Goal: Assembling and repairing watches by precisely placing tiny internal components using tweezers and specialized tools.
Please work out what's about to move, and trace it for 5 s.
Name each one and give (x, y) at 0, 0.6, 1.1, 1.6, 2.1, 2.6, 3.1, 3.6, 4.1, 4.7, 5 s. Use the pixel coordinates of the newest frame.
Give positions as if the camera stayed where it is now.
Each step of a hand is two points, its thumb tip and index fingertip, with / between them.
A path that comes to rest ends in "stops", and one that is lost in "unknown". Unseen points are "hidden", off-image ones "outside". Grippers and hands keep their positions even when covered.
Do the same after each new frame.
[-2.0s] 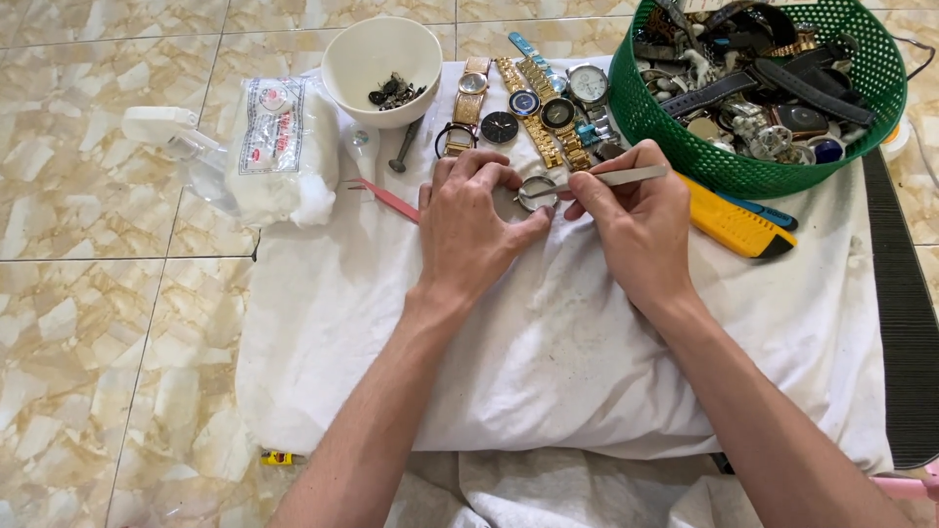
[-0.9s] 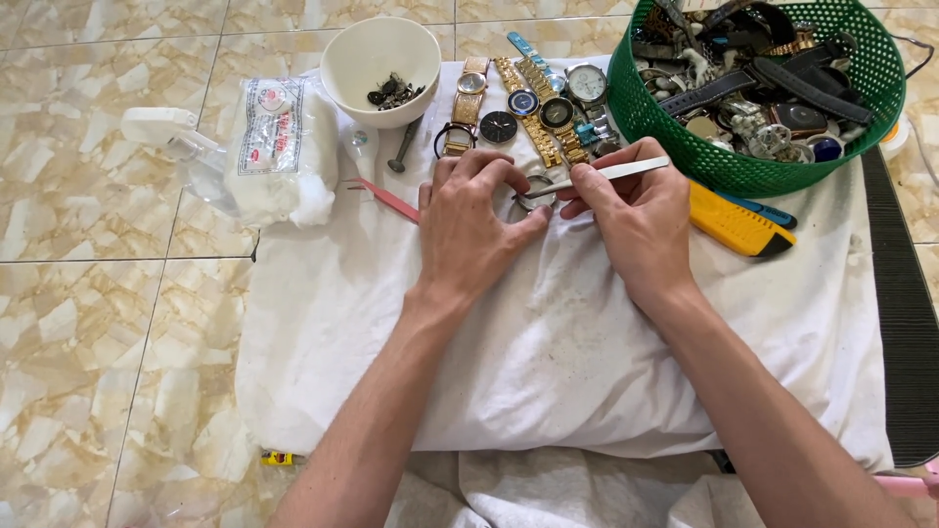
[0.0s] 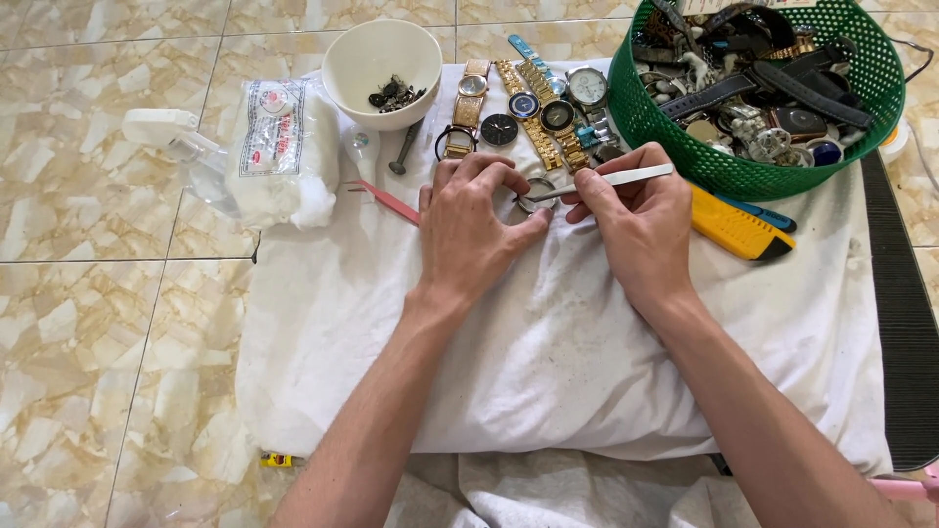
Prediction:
silver metal tweezers: (603, 182) (595, 182) (597, 184) (596, 184) (590, 190) (585, 181) (585, 184) (584, 178) (589, 185) (587, 208) (586, 206)
left hand: (547, 215)/(527, 194) (548, 214)/(525, 182) (549, 212)/(526, 183) (541, 221)/(538, 181) (543, 226)/(540, 183) (548, 227)/(532, 159) (546, 223)/(529, 157) (545, 223)/(526, 155) (544, 225)/(529, 154) (517, 226)/(539, 155) (515, 225)/(539, 158)
right hand: (583, 173)/(596, 175) (577, 172)/(588, 172) (576, 177)/(586, 175) (571, 183)/(579, 177) (568, 196)/(572, 190) (567, 182)/(568, 176) (570, 189)/(569, 180) (565, 182)/(569, 175) (567, 194)/(568, 185) (558, 216)/(564, 204) (562, 215)/(566, 202)

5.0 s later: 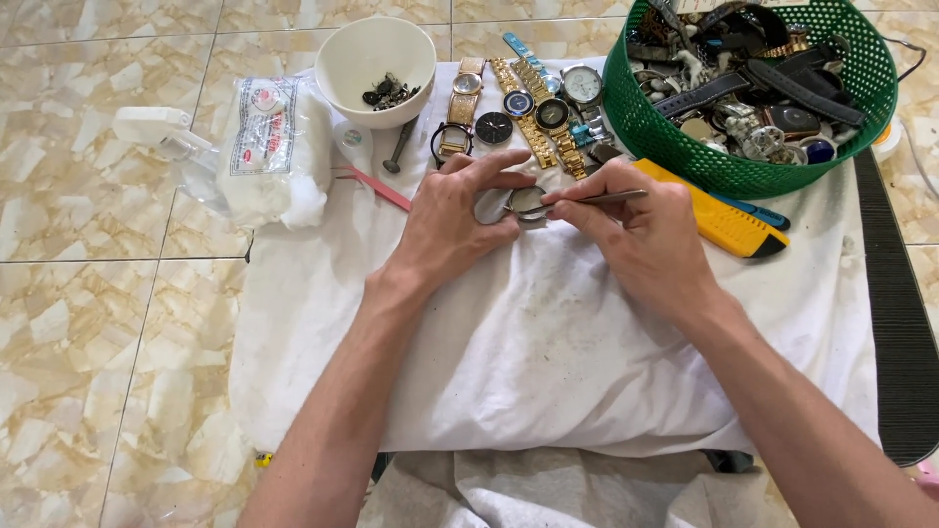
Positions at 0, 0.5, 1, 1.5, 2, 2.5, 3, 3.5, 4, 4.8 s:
silver metal tweezers: (581, 202) (590, 201) (598, 185) (591, 171) (562, 143) (571, 148) (564, 145) (563, 148) (561, 149) (589, 136)
right hand: (557, 212)/(561, 198) (565, 210)/(569, 199) (579, 198)/(578, 187) (570, 184)/(571, 174) (543, 149)/(546, 149) (556, 155)/(557, 155) (546, 158)/(550, 160) (547, 162)/(549, 162) (553, 155)/(554, 156) (566, 142)/(568, 138)

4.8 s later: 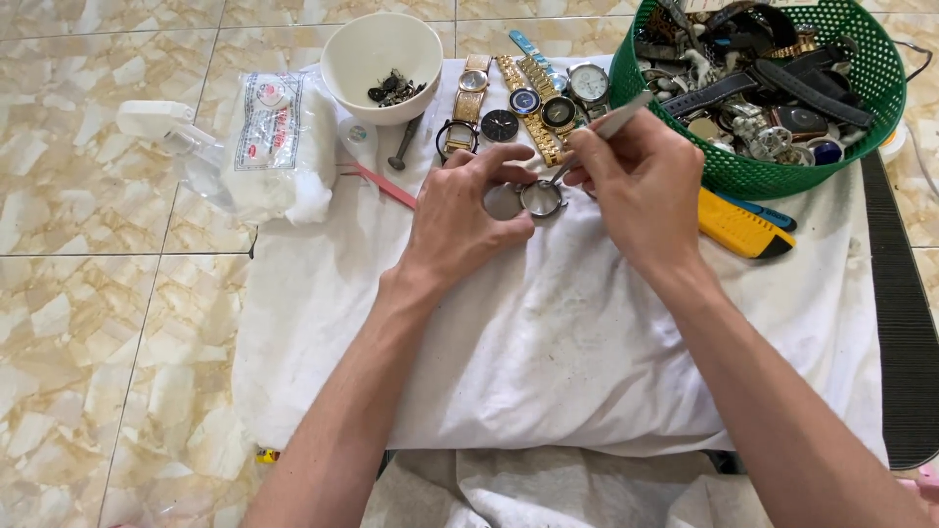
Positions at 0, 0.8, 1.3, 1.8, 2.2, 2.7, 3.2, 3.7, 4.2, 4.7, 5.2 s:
silver metal tweezers: (599, 135) (589, 183) (578, 181) (587, 193) (606, 187) (610, 187) (609, 178) (611, 175) (627, 175) (601, 176) (609, 179)
left hand: (522, 220)/(533, 151) (545, 221)/(525, 148) (547, 221)/(525, 147) (544, 220)/(522, 146) (546, 220)/(536, 199) (546, 222)/(536, 203) (549, 219)/(534, 152) (545, 220)/(530, 146) (540, 218)/(529, 137) (534, 220)/(534, 124) (531, 229)/(539, 141)
right hand: (575, 141)/(577, 136) (574, 174)/(573, 180) (562, 172)/(561, 176) (571, 188)/(570, 194) (592, 181)/(592, 182) (593, 179)/(592, 182) (599, 165)/(598, 170) (594, 166)/(600, 170) (612, 168)/(611, 174) (583, 170)/(587, 173) (593, 170)/(594, 172)

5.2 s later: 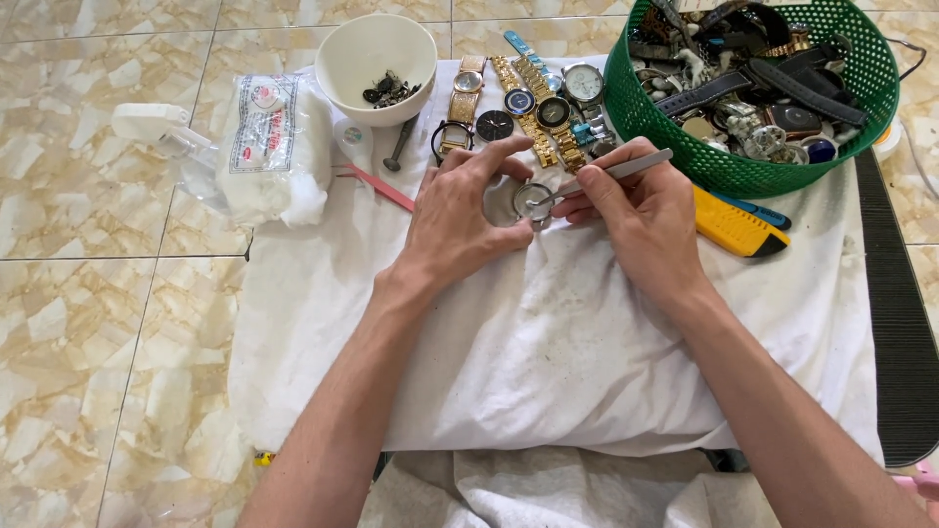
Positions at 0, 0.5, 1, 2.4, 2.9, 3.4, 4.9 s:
silver metal tweezers: (605, 177) (589, 167) (594, 169) (583, 196) (584, 199) (587, 193) (601, 180)
left hand: (528, 228)/(535, 140) (531, 225)/(531, 148) (531, 223)/(533, 142) (539, 219)/(525, 145) (541, 221)/(525, 149) (544, 224)/(526, 150) (543, 220)/(524, 204)
right hand: (588, 168)/(589, 170) (573, 155)/(577, 160) (577, 157)/(578, 163) (561, 188)/(555, 190) (565, 196)/(555, 200) (568, 196)/(558, 196) (591, 168)/(594, 174)

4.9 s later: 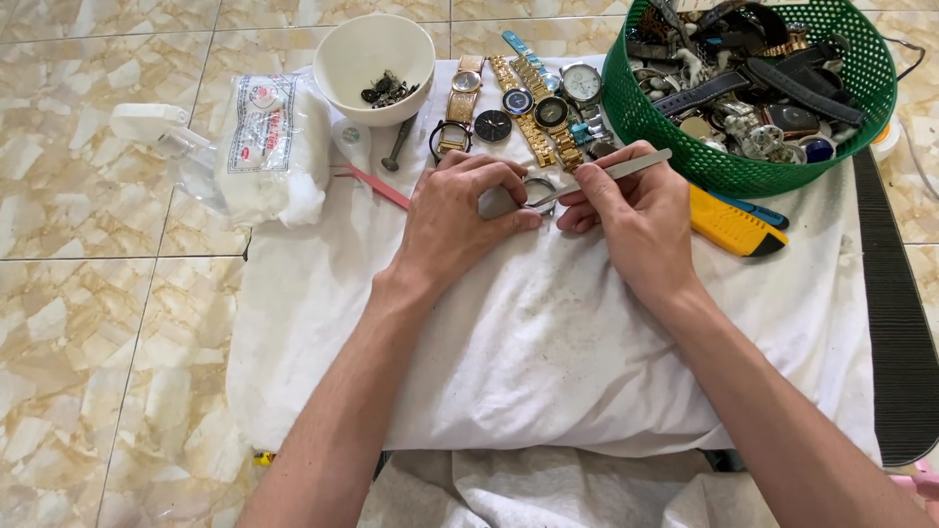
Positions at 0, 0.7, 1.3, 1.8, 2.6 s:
left hand: (540, 219)/(522, 203) (539, 223)/(515, 176) stops
right hand: (589, 167)/(592, 173) (569, 178)/(573, 178) (580, 184)/(579, 183) (581, 175)/(582, 176) (582, 153)/(577, 159)

